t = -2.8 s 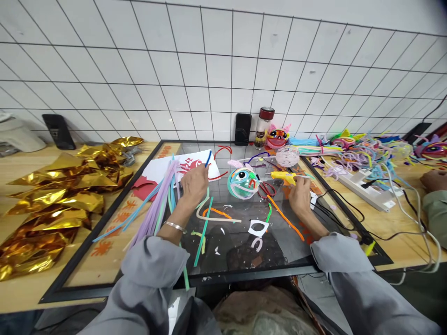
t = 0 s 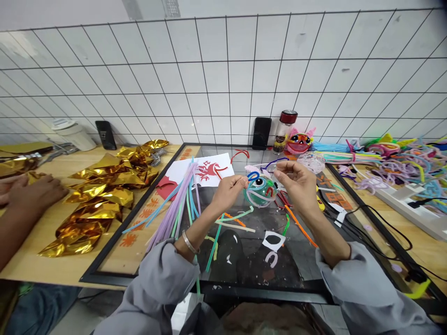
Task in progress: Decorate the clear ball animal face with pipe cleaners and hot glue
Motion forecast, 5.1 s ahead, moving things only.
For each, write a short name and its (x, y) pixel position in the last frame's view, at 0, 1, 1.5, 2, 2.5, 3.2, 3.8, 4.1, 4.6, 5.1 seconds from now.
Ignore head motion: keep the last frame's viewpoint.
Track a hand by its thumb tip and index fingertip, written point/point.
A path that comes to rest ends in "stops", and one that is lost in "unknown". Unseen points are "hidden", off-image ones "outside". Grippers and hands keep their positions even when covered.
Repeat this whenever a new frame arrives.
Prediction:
dark blue pipe cleaner: (254, 176) (260, 181) (258, 180) (259, 189) (260, 187) (259, 188) (259, 183) (257, 176) (259, 179) (258, 180)
left hand: (247, 179)/(245, 191) (252, 183)/(249, 194) (252, 180)/(249, 193) (256, 188)/(256, 201) (253, 186)/(257, 190) (257, 189)/(253, 197) (254, 188)/(250, 195) (250, 179)/(248, 185) (255, 181)/(250, 187) (252, 182)/(252, 188)
right hand: (272, 172)/(275, 168) (264, 183)/(258, 178) (266, 181)/(262, 174) (261, 189)/(261, 185) (264, 186)/(266, 182) (263, 184)/(265, 184) (265, 182)/(264, 180) (268, 178)/(263, 172) (266, 180)/(260, 176) (265, 181)/(258, 177)

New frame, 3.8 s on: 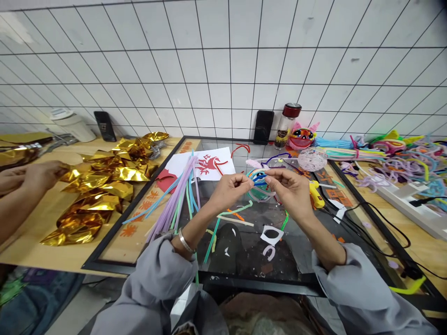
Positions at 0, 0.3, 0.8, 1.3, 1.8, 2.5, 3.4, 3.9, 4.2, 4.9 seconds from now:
dark blue pipe cleaner: (259, 178) (258, 170) (259, 174) (258, 175) (257, 175) (258, 180) (254, 190) stops
left hand: (254, 183)/(249, 190) (250, 174)/(248, 179) (255, 176)/(250, 182) (252, 177)/(252, 182) (251, 179)/(250, 184) (250, 183)/(246, 189) (246, 193)/(241, 200) stops
right hand: (265, 177)/(264, 174) (268, 173)/(264, 167) (266, 175)/(260, 171) (265, 176)/(258, 172) (265, 175)/(258, 174) (266, 175)/(260, 176) (266, 184)/(261, 182) (260, 186)/(259, 184) stops

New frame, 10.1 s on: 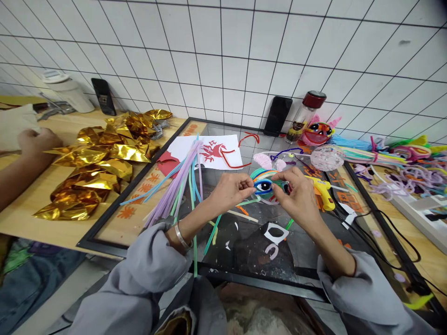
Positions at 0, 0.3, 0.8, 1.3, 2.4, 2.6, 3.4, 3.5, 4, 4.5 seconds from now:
dark blue pipe cleaner: (263, 185) (262, 185) (262, 184) (262, 178) (264, 178) (263, 180) (264, 177) stops
left hand: (255, 190)/(253, 192) (252, 188)/(247, 194) (250, 180)/(244, 192) (250, 173)/(246, 186) stops
right hand: (273, 184)/(271, 182) (274, 184)/(271, 182) (273, 184)/(271, 182) (277, 178)/(271, 180) (280, 173)/(273, 180) (280, 173)/(271, 181) (280, 173)/(273, 185) (280, 173)/(274, 185) (283, 172)/(277, 187) (284, 171)/(274, 180)

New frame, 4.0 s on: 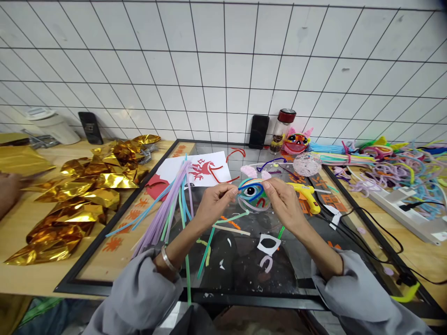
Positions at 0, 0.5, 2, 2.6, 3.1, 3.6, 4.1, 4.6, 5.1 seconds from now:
dark blue pipe cleaner: (251, 190) (250, 188) (253, 188) (254, 188) (253, 188) (252, 192) (254, 196) (251, 180) (252, 190)
left hand: (237, 189)/(239, 196) (237, 188)/(239, 197) (237, 189)/(239, 196) (239, 189)/(242, 196) (246, 195)/(245, 207) (245, 196)/(243, 208) (247, 197)/(245, 208) (244, 183)/(241, 193) (243, 193)/(244, 199)
right hand: (264, 183)/(262, 197) (265, 182)/(259, 191) (270, 180)/(263, 187) (260, 189)/(265, 193) (257, 192)/(262, 197) (255, 195)/(259, 196) (259, 192)/(263, 191) (274, 180)/(268, 172) (265, 188)/(260, 178)

